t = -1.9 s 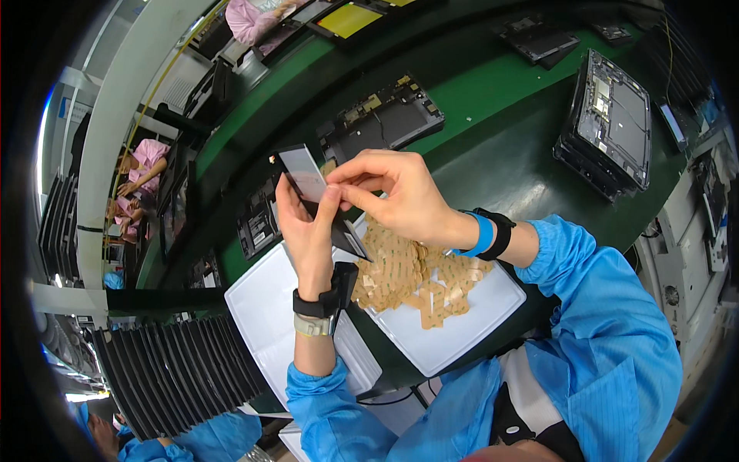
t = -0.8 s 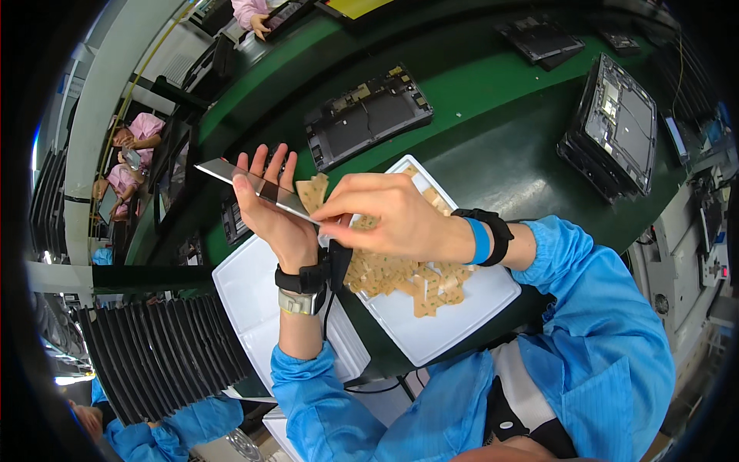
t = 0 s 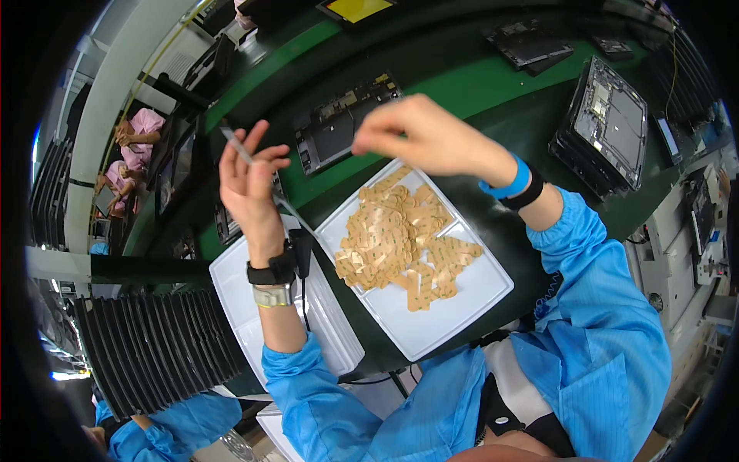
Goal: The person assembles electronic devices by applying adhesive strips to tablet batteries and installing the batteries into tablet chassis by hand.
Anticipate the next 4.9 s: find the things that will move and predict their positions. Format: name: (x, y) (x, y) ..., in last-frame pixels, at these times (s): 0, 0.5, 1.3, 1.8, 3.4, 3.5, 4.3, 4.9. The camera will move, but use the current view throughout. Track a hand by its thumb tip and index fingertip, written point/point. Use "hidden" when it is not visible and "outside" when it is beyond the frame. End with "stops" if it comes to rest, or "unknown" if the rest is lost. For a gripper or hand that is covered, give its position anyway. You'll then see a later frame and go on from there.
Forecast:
black tablet battery with white label: (268, 187) (364, 114) (369, 107) (352, 115) (339, 139) (335, 141) (303, 162) (303, 162)
left hand: (258, 157)/(244, 129) (316, 122)/(280, 105) (350, 150)/(336, 129) (342, 138)/(343, 137) (343, 170)/(318, 125) (346, 169)/(319, 129) (303, 179)/(266, 162) (221, 320)/(223, 327)
right hand: (364, 144)/(365, 146) (407, 73)/(388, 51) (396, 77)/(392, 60) (379, 108)/(386, 81) (374, 148)/(357, 104) (367, 148)/(351, 106) (379, 132)/(370, 119) (420, 136)/(417, 133)

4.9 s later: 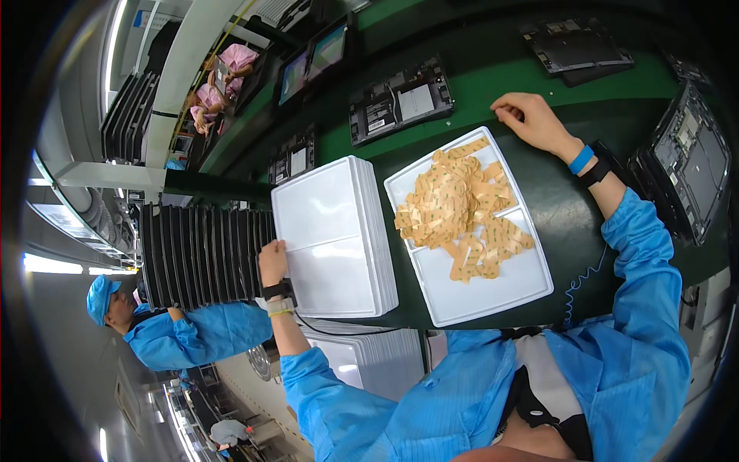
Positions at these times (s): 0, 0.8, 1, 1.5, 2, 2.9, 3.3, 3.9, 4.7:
black tablet battery with white label: hidden (334, 289) (334, 289) (334, 289) (334, 289) (415, 124) (421, 122) (408, 125) (363, 117)
white plastic two-compartment tray: (323, 240) (323, 383) (320, 371) (313, 351) stops
tan adhesive backing strips: hidden hidden hidden hidden hidden hidden (447, 83) (421, 103) (417, 123)
left hand: (280, 241)/(280, 248) (323, 410)/(333, 416) (322, 402)/(330, 410) (324, 365)/(298, 353) (325, 316)/(304, 289) (404, 114)/(388, 91) (409, 110)/(400, 96) (409, 112)/(399, 92) (354, 104)/(359, 92)
right hand: (502, 114)/(500, 110) (509, 111)/(501, 103) (511, 110)/(503, 102) (508, 111)/(500, 104) (512, 113)/(504, 107) (453, 80)/(443, 68) (459, 84)/(453, 81) (446, 105)/(440, 99) (426, 147)/(419, 138)

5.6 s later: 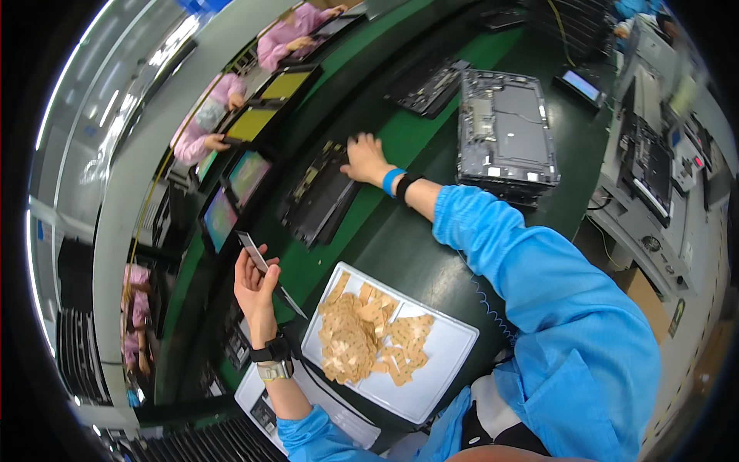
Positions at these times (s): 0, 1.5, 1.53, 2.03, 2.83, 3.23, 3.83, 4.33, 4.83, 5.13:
black tablet battery with white label: (271, 275) (306, 220) (305, 223) (303, 239) (302, 247) (268, 298) stops
black tablet battery with white label: (266, 412) (266, 412) (266, 412) (266, 412) (266, 412) (266, 412) (270, 413) (264, 338) (275, 289) (267, 287)
open black tablet chassis: (320, 191) (281, 255) stops
left hand: (270, 269)/(248, 247) (308, 244)/(290, 224) (304, 246)/(285, 227) (312, 264)/(274, 238) (309, 271)/(276, 250) (309, 297)/(291, 283) (292, 421)/(260, 400) (259, 328)/(227, 308) (267, 280)/(246, 267) (257, 279)/(243, 277)
right hand: (340, 173)/(346, 156) (322, 193)/(311, 174) (319, 199)/(307, 181) (317, 218)/(304, 200) (329, 250)/(306, 221) (325, 247)/(311, 225) (319, 263)/(318, 252) (274, 292)/(258, 281) (283, 241)/(275, 238) (283, 267)/(273, 261)

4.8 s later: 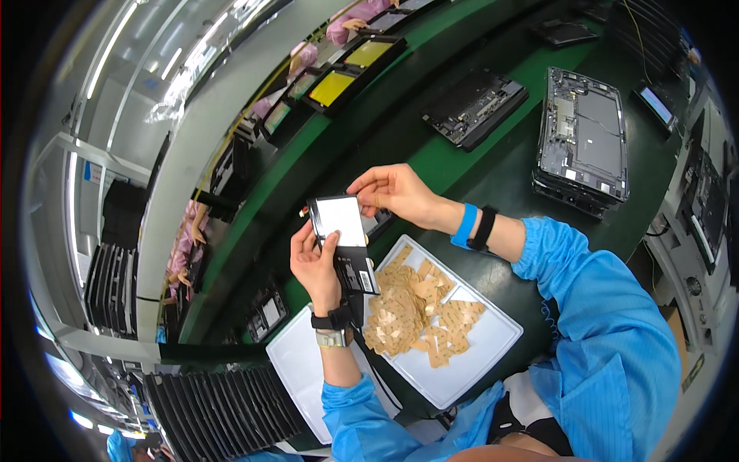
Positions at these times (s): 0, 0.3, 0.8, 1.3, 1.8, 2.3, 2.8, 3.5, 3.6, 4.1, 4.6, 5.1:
black tablet battery with white label: (344, 245) (337, 240) (331, 254) (316, 251) (270, 269) (254, 279) (269, 264) (250, 283) (251, 284) (258, 272) (277, 261) (355, 197)
open black tablet chassis: (475, 107) (475, 107) (475, 107) (475, 107) (475, 107) (475, 107) (450, 112) (417, 105) (408, 109) (387, 168) (369, 200) (369, 200)
tan adhesive backing strips: hidden hidden (350, 219) (346, 237) (335, 248) hidden hidden hidden hidden hidden hidden hidden
left hand: (334, 235)/(314, 219) (323, 232)/(308, 228) (321, 232)/(320, 214) (290, 240)/(305, 219) (237, 272)/(261, 238) (222, 277)/(246, 256) (230, 267)/(257, 250) (218, 281)/(240, 262) (219, 281)/(240, 264) (227, 265)/(245, 251) (252, 247)/(260, 244) (375, 214)/(319, 183)
right hand: (360, 199)/(351, 195) (355, 224)/(345, 217) (365, 208)/(361, 203) (369, 226)/(360, 222) (364, 258)/(354, 252) (426, 139)/(438, 116) (456, 113)/(481, 119) (433, 97)/(457, 103) (424, 95)/(440, 101) (384, 118)/(371, 127) (350, 151)/(354, 150) (360, 169)/(355, 154)

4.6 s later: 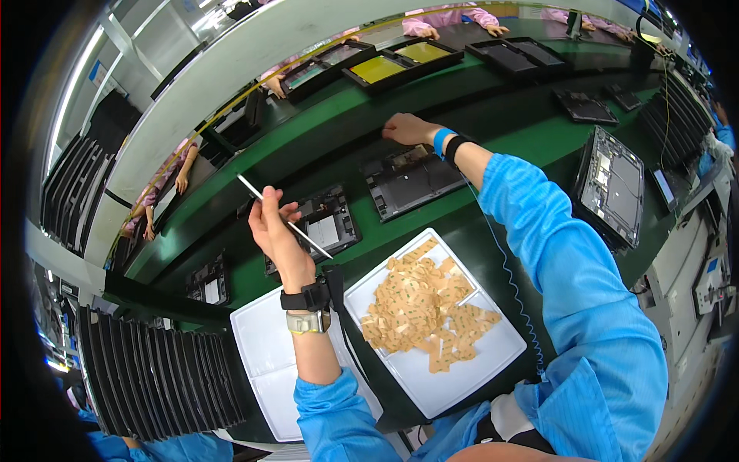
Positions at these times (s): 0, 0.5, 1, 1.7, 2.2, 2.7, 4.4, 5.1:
black tablet battery with white label: (285, 217) (397, 173) (428, 152) (390, 188) (383, 194) (383, 197) (348, 216) (348, 216)
white plastic two-compartment tray: (286, 364) (286, 364) (286, 364) (286, 364) (286, 364) (286, 364) (268, 370) outside
left hand: (266, 188)/(267, 193) (410, 199)/(370, 145) (423, 206)/(419, 175) (388, 208)/(368, 175) (380, 224)/(356, 176) (385, 227)/(361, 186) (211, 366)/(213, 376) outside
right hand: (383, 134)/(385, 135) (417, 147)/(416, 131) (461, 139)/(461, 125) (417, 167)/(410, 155) (415, 201)/(403, 162) (420, 211)/(404, 165) (424, 165)/(419, 169) (433, 162)/(425, 164)

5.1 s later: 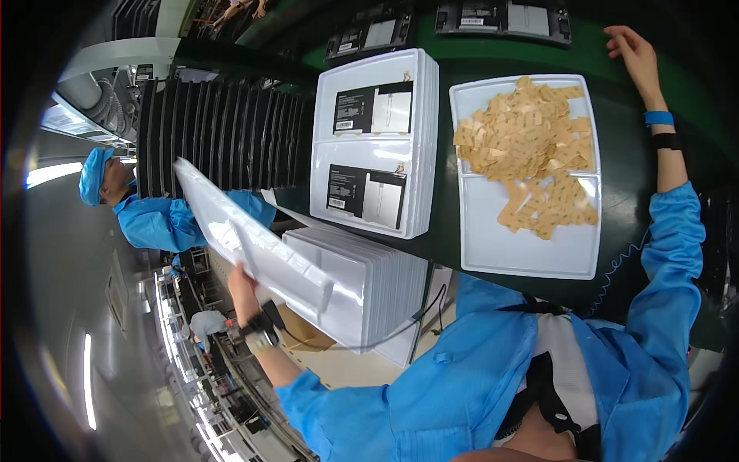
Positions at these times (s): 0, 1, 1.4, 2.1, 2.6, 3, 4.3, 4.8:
black tablet battery with white label: (366, 194) (366, 194) (367, 191) (496, 26) (533, 40) (537, 38) (493, 23) (441, 15)
white plastic two-compartment tray: (252, 243) (321, 288) (321, 288) (321, 288) (321, 288) (321, 288) hidden hidden
tan adhesive backing strips: hidden hidden hidden hidden hidden hidden (518, 21) (508, 32)
left hand: (242, 258)/(251, 253) (287, 278)/(282, 285) (363, 210)/(353, 166) (478, 16)/outside (521, 28)/(506, 12) (522, 24)/(509, 3) (503, 23)/(488, 2) (450, 8)/(455, 4)
right hand: (619, 35)/(610, 30) (615, 40)/(608, 40) (609, 39)/(603, 38) (561, 4)/outside (577, 14)/(572, 0) (572, 25)/(563, 17) (521, 45)/(519, 36) (516, 60)/(511, 47)

